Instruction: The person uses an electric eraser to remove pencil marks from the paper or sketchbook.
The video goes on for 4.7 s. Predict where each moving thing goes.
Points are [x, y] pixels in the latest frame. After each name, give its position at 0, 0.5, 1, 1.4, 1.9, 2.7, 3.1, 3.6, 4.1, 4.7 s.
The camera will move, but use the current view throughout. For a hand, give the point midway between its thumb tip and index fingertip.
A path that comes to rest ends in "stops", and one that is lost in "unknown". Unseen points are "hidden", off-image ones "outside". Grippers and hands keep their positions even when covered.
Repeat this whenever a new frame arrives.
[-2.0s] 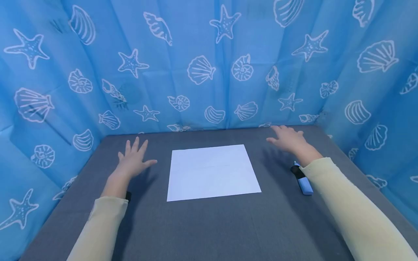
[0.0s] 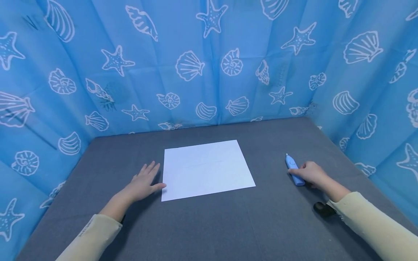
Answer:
light blue electric eraser: [295, 170] [294, 167] [281, 150] [273, 143] [267, 139] [253, 139] [249, 141] [239, 144] [236, 150] [236, 149]
right hand: [300, 173] [300, 171] [287, 149] [281, 139] [269, 136] [251, 137] [246, 142] [236, 147] [233, 154] [234, 152]

